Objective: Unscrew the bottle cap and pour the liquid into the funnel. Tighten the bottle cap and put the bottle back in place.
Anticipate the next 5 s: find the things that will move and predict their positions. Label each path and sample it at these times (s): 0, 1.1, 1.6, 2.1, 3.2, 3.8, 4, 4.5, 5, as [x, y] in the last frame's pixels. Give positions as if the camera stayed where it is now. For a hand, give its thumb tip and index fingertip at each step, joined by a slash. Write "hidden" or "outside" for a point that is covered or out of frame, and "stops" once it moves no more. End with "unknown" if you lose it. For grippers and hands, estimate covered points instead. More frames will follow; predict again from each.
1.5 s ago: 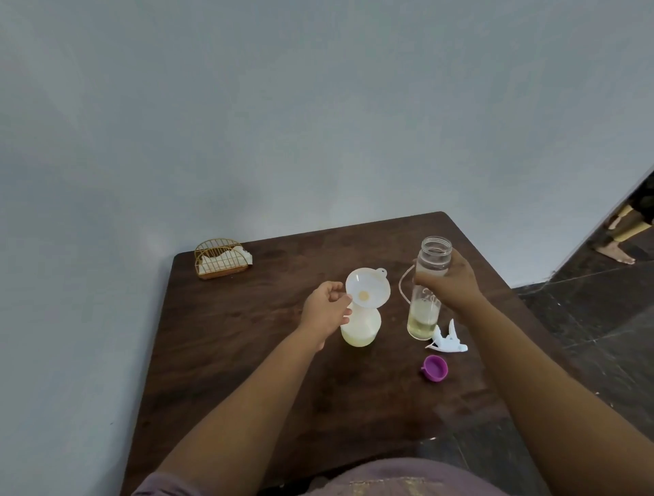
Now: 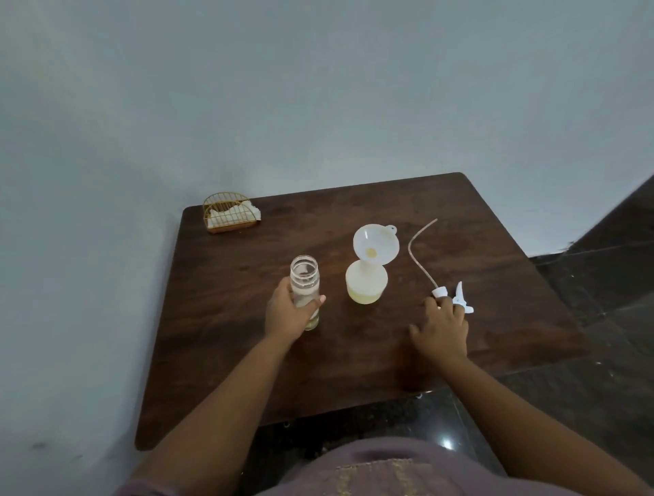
tall clear bottle: [307, 295] [302, 295] [302, 297] [305, 301] [302, 299] [303, 302] [304, 305] stops
purple bottle cap: hidden [353, 324] [303, 259] [289, 275] [292, 269] [290, 269] [290, 268] [285, 273] [287, 268]
left hand: [326, 297]/[305, 280] [324, 290]/[290, 261] [317, 285]/[302, 264] [314, 290]/[302, 261] [316, 293]/[297, 264] [312, 294]/[295, 264] [315, 297]/[300, 275] [311, 301]/[301, 277] [312, 291]/[307, 274]
right hand: [411, 326]/[424, 308] [333, 335]/[342, 320] [289, 257]/[297, 247] [284, 256]/[289, 262] [292, 272]/[294, 252] [288, 275]/[290, 256] [275, 266]/[302, 273] [275, 267]/[295, 264] [272, 267]/[292, 261]

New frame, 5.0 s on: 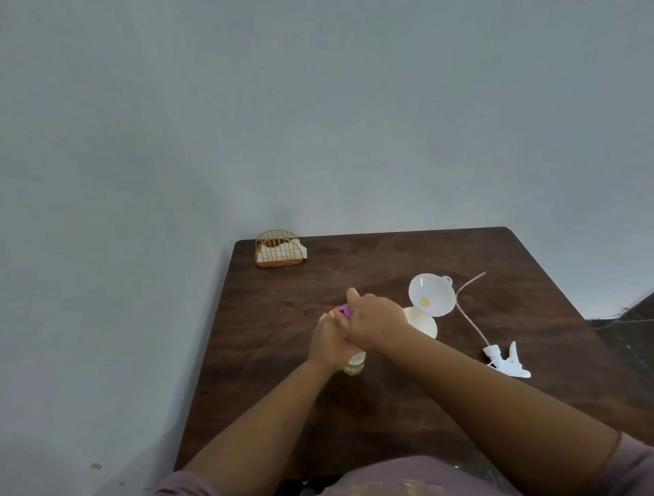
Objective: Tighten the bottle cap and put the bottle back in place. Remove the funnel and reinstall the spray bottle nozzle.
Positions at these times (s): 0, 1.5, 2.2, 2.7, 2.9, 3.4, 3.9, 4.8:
tall clear bottle: [354, 354] [333, 226] [327, 230] stops
purple bottle cap: [347, 311] [332, 192] [326, 198] stops
white plastic funnel: [432, 295] [432, 295] [432, 295] [432, 295] [432, 295] [432, 295] [434, 281] [439, 283]
left hand: [365, 336]/[359, 318] [339, 211]/[327, 199] [332, 215]/[321, 202] [328, 209]/[300, 197] [344, 208]/[315, 195] [404, 281]/[394, 279] [415, 280]/[409, 269] [414, 313]/[412, 293]
right hand: [332, 308]/[349, 304] [333, 201]/[331, 185] [327, 207]/[330, 194] [337, 200]/[349, 184] [356, 198]/[369, 190] [458, 264]/[453, 268] [458, 276]/[451, 264] [461, 281]/[459, 258]

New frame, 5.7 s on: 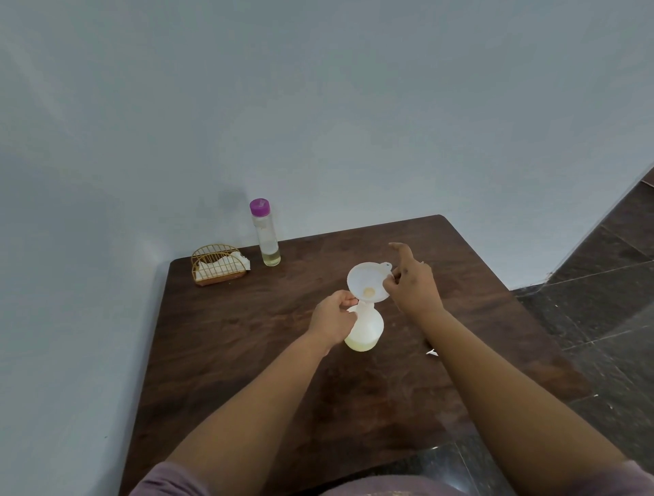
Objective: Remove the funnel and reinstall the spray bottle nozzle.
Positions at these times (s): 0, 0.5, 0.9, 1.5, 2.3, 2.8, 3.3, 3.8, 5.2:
white plastic funnel: [369, 282] [378, 263] [350, 240] [313, 211] [308, 247] stops
white spray nozzle with tube: [432, 352] [432, 352] [432, 352] [432, 352] [432, 352] [432, 352] [454, 344] [430, 354] [451, 312]
left hand: [354, 315]/[353, 295] [342, 279]/[341, 275] [336, 241]/[330, 236] [300, 219]/[303, 219] [305, 252]/[289, 242] [335, 287]/[322, 272] [321, 302]/[319, 287] [326, 322]/[326, 305] [364, 289]/[368, 285]
right hand: [392, 278]/[391, 246] [405, 257]/[411, 246] [369, 238]/[365, 239] [331, 213]/[328, 212] [325, 252]/[318, 236] [400, 280]/[399, 269] [428, 354]/[429, 339] [421, 361]/[427, 343] [471, 280]/[444, 294]

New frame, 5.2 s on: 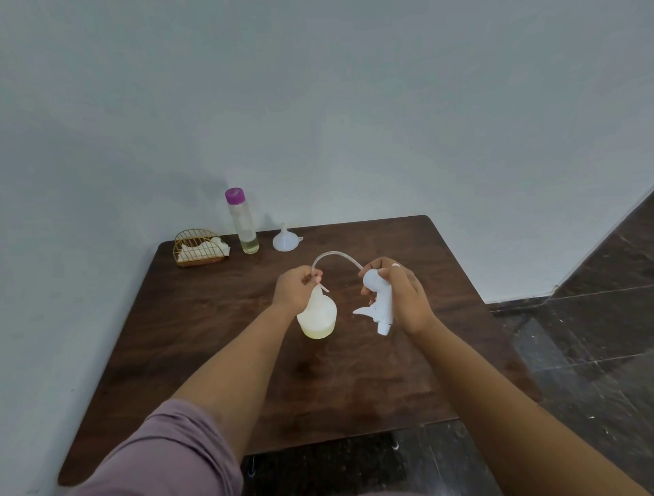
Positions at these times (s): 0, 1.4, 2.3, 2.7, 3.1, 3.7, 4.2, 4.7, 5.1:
translucent white spray bottle body: [318, 315] [319, 316] [326, 323] [325, 326] [322, 324] [320, 324] [325, 326] [323, 329] [320, 330]
white spray nozzle with tube: [379, 302] [349, 273] [326, 292] [330, 313] [326, 302] [312, 280] [319, 287] [323, 289] [326, 290]
left hand: [314, 277]/[320, 274] [314, 302]/[313, 284] [319, 300]/[318, 289] [313, 302]/[316, 290] [317, 298]/[317, 289] [319, 304]/[317, 294] [316, 302]/[313, 287] [312, 307]/[316, 289] [313, 309]/[314, 290]
right hand: [381, 268]/[363, 281] [330, 279]/[336, 261] [310, 288]/[316, 279] [308, 290]/[322, 272] [320, 295]/[297, 283] [299, 282]/[314, 280] [315, 304]/[311, 282] [302, 303]/[320, 294] [302, 295]/[316, 288]

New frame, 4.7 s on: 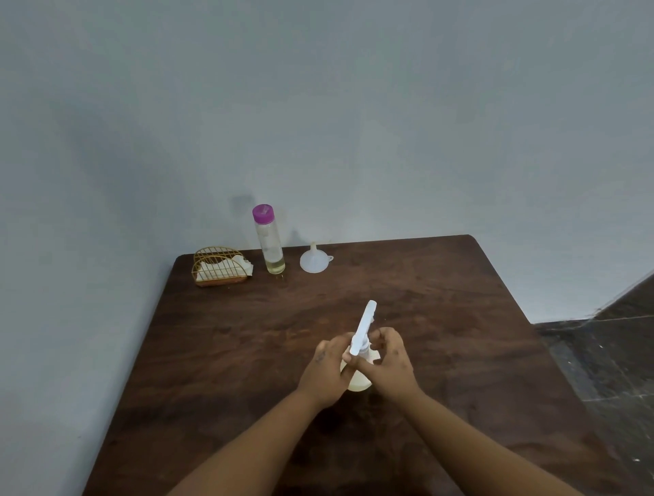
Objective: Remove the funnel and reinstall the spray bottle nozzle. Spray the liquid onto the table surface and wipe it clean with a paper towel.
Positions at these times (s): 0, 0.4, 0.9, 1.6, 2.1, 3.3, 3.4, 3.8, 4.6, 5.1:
translucent white spray bottle body: [360, 372] [356, 373] [357, 373] [356, 375] [348, 378] outside outside outside outside [438, 488]
white spray nozzle with tube: [363, 328] [366, 330] [362, 330] [364, 333] [365, 341] [419, 413] [424, 419] [424, 423] [399, 402] [383, 397]
left hand: [354, 357]/[358, 333] [354, 359]/[356, 334] [357, 360]/[354, 340] [354, 361]/[349, 339] [357, 404]/[346, 348] outside/[455, 467] outside/[459, 470] outside/[454, 472] outside/[441, 457] outside/[428, 450]
right hand: [345, 356]/[365, 344] [344, 345]/[360, 336] [355, 352]/[359, 341] [346, 354]/[361, 344] [343, 362]/[364, 325] [387, 422]/[408, 420] [393, 431]/[419, 437] [392, 435]/[414, 433] [377, 416]/[393, 405] [357, 410]/[368, 395]

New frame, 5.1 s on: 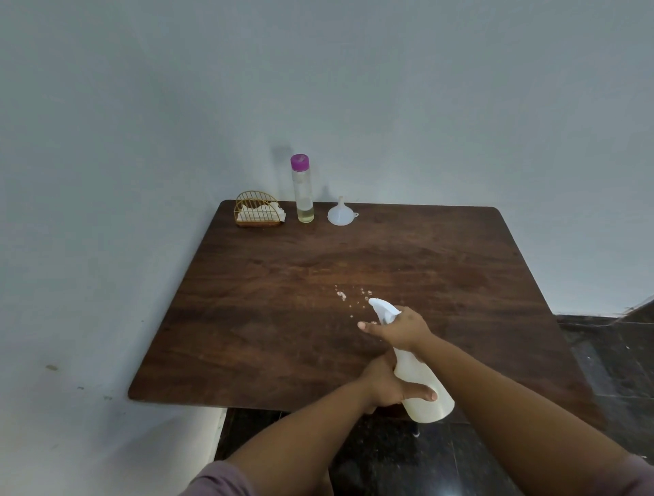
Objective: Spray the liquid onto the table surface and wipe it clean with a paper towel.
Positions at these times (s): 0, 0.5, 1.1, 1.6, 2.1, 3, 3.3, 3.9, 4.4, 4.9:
translucent white spray bottle body: [422, 387] [427, 390] [442, 406] [464, 428] [445, 361] [390, 205] stops
white spray nozzle with tube: [385, 311] [394, 311] [414, 321] [438, 336] [442, 286] [403, 162] [393, 168] stops
left hand: [435, 396]/[419, 362] [442, 400]/[424, 362] [452, 417]/[444, 376] [475, 440]/[467, 401] [465, 381]/[448, 333] [391, 214]/[383, 187] [384, 208]/[384, 190] [374, 212]/[369, 187] [362, 229]/[354, 214] [273, 255]/[259, 244]
right hand: [362, 319]/[374, 315] [371, 320]/[390, 310] [386, 327]/[406, 327] [417, 342]/[435, 347] [419, 331]/[430, 315] [387, 186]/[399, 185] [382, 191]/[394, 186] [389, 203]/[409, 187] [367, 233]/[381, 216] [308, 245]/[300, 244]

